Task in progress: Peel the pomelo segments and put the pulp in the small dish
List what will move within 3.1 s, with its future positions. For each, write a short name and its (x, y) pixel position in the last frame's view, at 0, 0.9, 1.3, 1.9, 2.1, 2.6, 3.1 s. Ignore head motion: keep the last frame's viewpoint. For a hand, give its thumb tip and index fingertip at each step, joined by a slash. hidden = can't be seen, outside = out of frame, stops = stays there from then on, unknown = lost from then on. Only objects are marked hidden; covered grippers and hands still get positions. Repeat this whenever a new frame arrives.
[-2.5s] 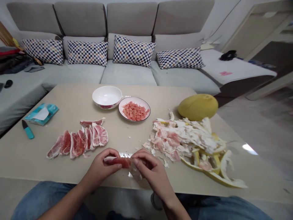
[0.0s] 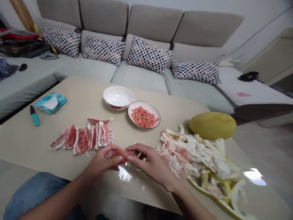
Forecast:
pink pomelo segment: (119, 155) (122, 161) (120, 160) (121, 159) (121, 158) (119, 155) (119, 161)
left hand: (123, 156)/(122, 153) (126, 164)/(124, 160) (125, 161)/(123, 157) (124, 161)/(123, 157) (123, 158)/(123, 156) (119, 152)/(120, 154) (121, 156)/(120, 158)
right hand: (128, 157)/(125, 152) (127, 165)/(126, 164) (127, 164)/(127, 158) (131, 165)/(127, 162) (138, 151)/(135, 152) (132, 147)/(129, 143) (125, 163)/(124, 162)

